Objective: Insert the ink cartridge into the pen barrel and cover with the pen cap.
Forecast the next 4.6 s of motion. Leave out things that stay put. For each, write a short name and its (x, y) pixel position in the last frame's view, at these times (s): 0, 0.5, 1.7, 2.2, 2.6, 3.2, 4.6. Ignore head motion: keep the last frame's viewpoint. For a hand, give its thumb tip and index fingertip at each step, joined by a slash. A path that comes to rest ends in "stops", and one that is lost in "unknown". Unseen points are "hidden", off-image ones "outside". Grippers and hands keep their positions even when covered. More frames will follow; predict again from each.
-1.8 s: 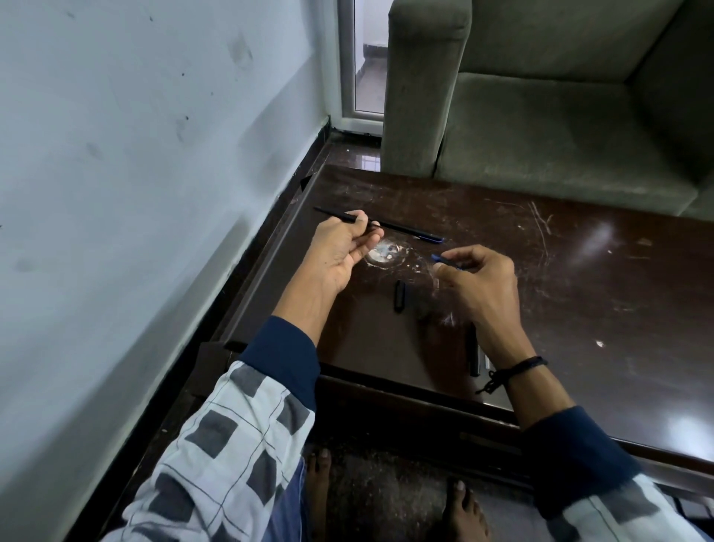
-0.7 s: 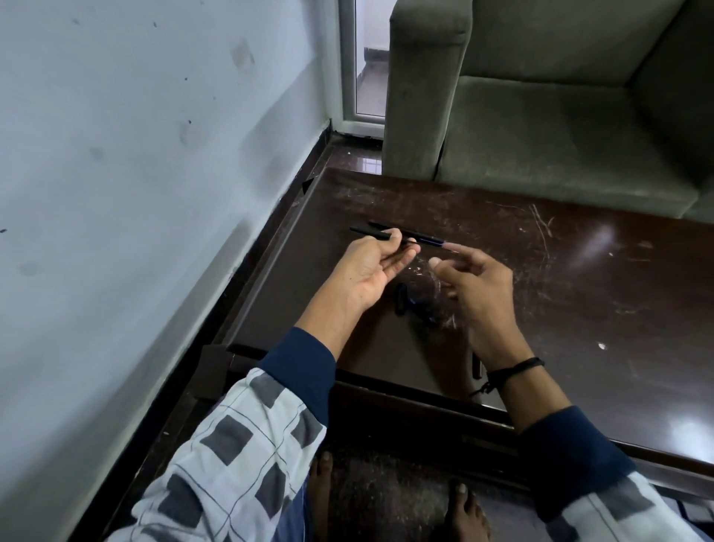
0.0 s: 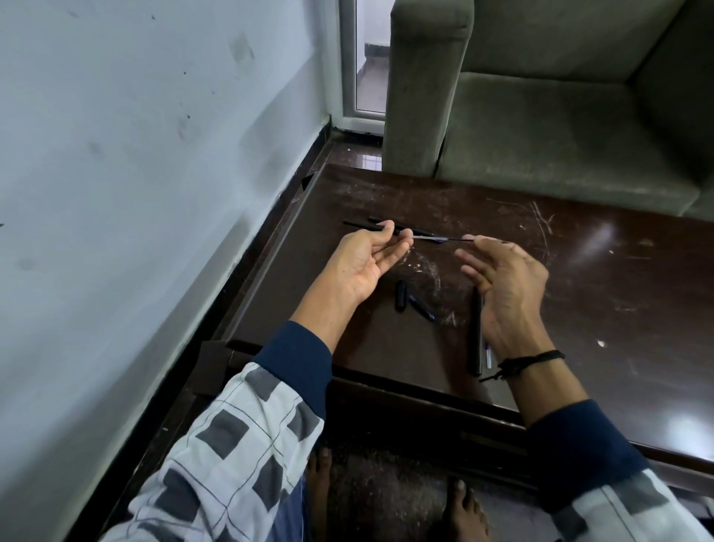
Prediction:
black pen barrel: (376, 228) (375, 224) (323, 200) (326, 199) (345, 191) (390, 212) (385, 220)
thin ink cartridge: (452, 239) (496, 296) (488, 328) (488, 328) (488, 328) hidden hidden
blue ink cartridge: (329, 280) (329, 280) (329, 280) (335, 298) (370, 273) (420, 237) (416, 245)
left hand: (397, 231)/(400, 231) (400, 235)/(398, 234) (350, 206)/(349, 202) (351, 206)/(349, 201) (368, 203)/(370, 195) (412, 226)/(415, 221) (407, 237)/(410, 233)
right hand: (478, 243)/(484, 243) (490, 273)/(497, 274) (329, 326)/(316, 305) (349, 321)/(336, 313) (339, 306)/(329, 304) (429, 243)/(428, 238) (431, 252)/(429, 249)

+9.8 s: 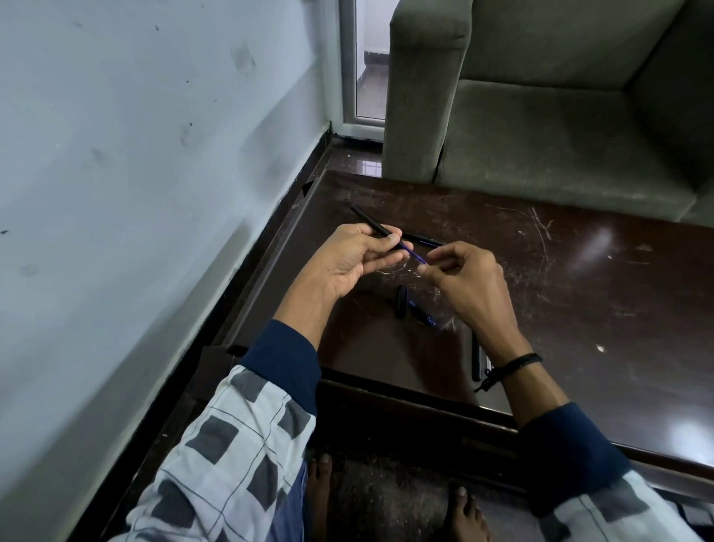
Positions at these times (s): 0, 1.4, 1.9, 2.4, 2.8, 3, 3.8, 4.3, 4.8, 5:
black pen barrel: (375, 224) (375, 226) (388, 233) stops
black and blue pen tip section: (423, 314) (432, 272) (425, 270) (422, 263) stops
left hand: (396, 244)/(401, 236) (395, 245)/(399, 238) (405, 253)/(409, 244) (410, 255)/(413, 247) (409, 255)/(414, 247) (408, 253)/(411, 245) (407, 251)/(411, 243) stops
right hand: (420, 263)/(428, 257) (435, 277)/(432, 268) (429, 275)/(426, 266) (424, 269)/(425, 260) (426, 263)/(424, 255) (423, 265)/(427, 256) (428, 262)/(430, 263) (419, 261)/(426, 256) stops

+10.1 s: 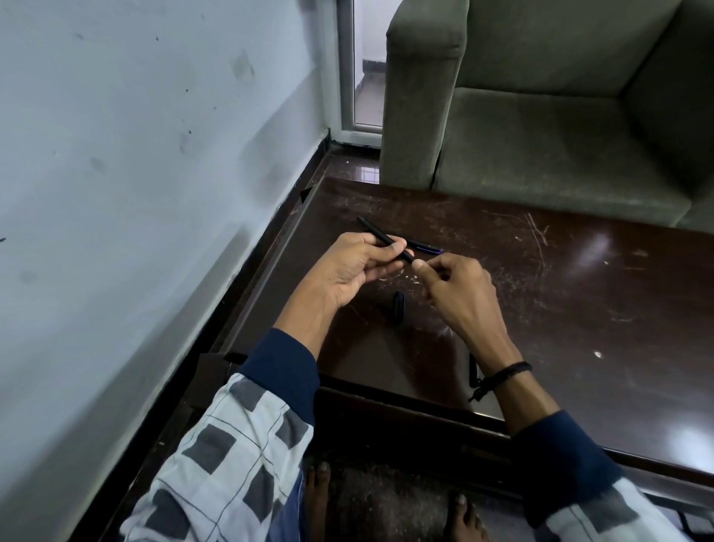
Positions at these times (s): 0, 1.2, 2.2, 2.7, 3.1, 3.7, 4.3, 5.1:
black pen barrel: (384, 237) (371, 237) (386, 247) (387, 249) (391, 253) (393, 252) (394, 247) (393, 245)
black pen cap: (398, 308) (427, 278) (416, 273) (419, 274) (428, 277) (425, 277) (426, 258) (425, 255)
left hand: (402, 252)/(404, 247) (388, 246)/(390, 242) (405, 262)/(408, 255) (406, 265)/(408, 258) (410, 266)/(413, 260) (406, 278)/(408, 275) (377, 252)/(381, 252) (378, 248)/(382, 250)
right hand: (415, 257)/(417, 275) (426, 284)/(431, 278) (417, 278)/(422, 271) (422, 283)/(422, 271) (428, 282)/(425, 274) (423, 282)/(429, 274) (427, 267)/(433, 258) (425, 260)/(431, 252)

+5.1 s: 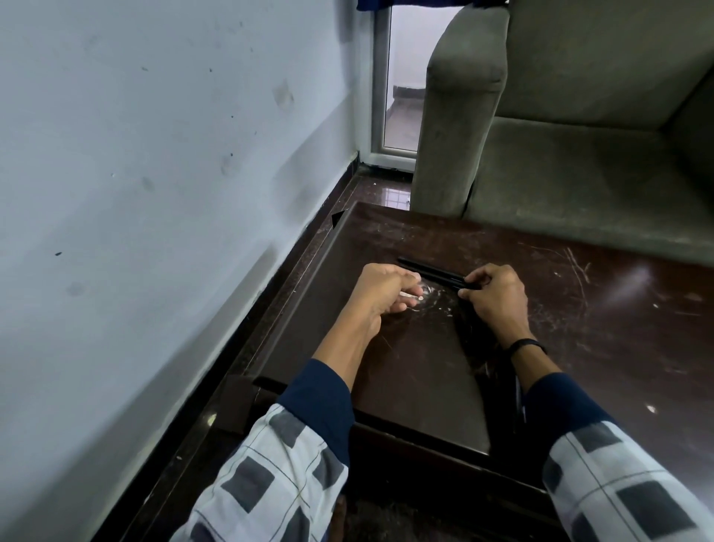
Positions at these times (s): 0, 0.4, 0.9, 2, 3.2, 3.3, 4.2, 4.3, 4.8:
black pen with blue tip: (532, 423) (532, 423) (522, 396) (474, 341) (474, 338) (481, 336) (499, 303) (491, 300) (476, 291)
black pen cap: hidden (514, 347) (512, 345) (444, 315) (415, 296) (410, 298) (413, 327) stops
left hand: (414, 278)/(417, 280) (416, 278)/(419, 282) (420, 281)/(422, 286) (447, 307)/(445, 302) (417, 281)/(420, 277) (417, 281)/(419, 276) (460, 303)/(456, 294) (455, 298)/(451, 285) (449, 281)/(450, 273)
right hand: (460, 292)/(467, 284) (494, 310)/(503, 302) (503, 366)/(519, 361) (445, 327)/(446, 319) (450, 330)/(445, 324) (454, 328)/(448, 326) (490, 297)/(492, 294) (487, 297)/(487, 294) (479, 303)/(475, 301)

